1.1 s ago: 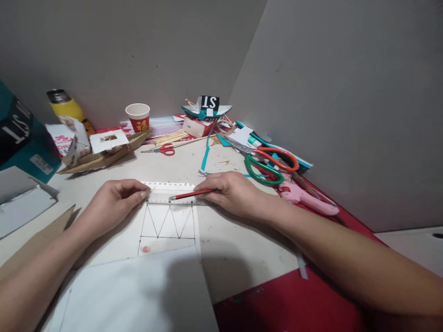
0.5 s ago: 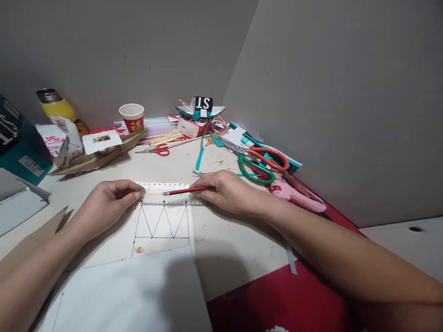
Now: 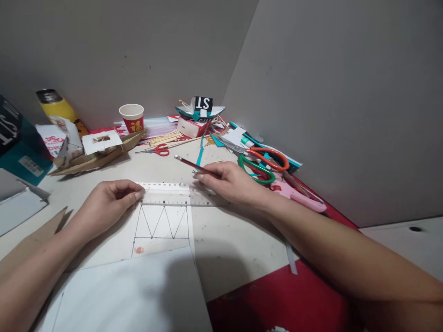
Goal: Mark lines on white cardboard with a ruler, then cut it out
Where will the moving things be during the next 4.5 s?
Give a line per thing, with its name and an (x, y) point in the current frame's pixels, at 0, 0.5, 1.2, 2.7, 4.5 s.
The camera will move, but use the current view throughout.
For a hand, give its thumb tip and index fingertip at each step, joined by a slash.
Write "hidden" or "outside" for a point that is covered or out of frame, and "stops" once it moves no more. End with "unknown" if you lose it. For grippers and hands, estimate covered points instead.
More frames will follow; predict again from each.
red and black pencil: (198, 167) (227, 137) (248, 148) (231, 187) (224, 186)
right hand: (197, 176)/(198, 187) (211, 148)/(204, 165) (211, 156)/(205, 174) (197, 191)/(183, 191) (196, 190)/(192, 191)

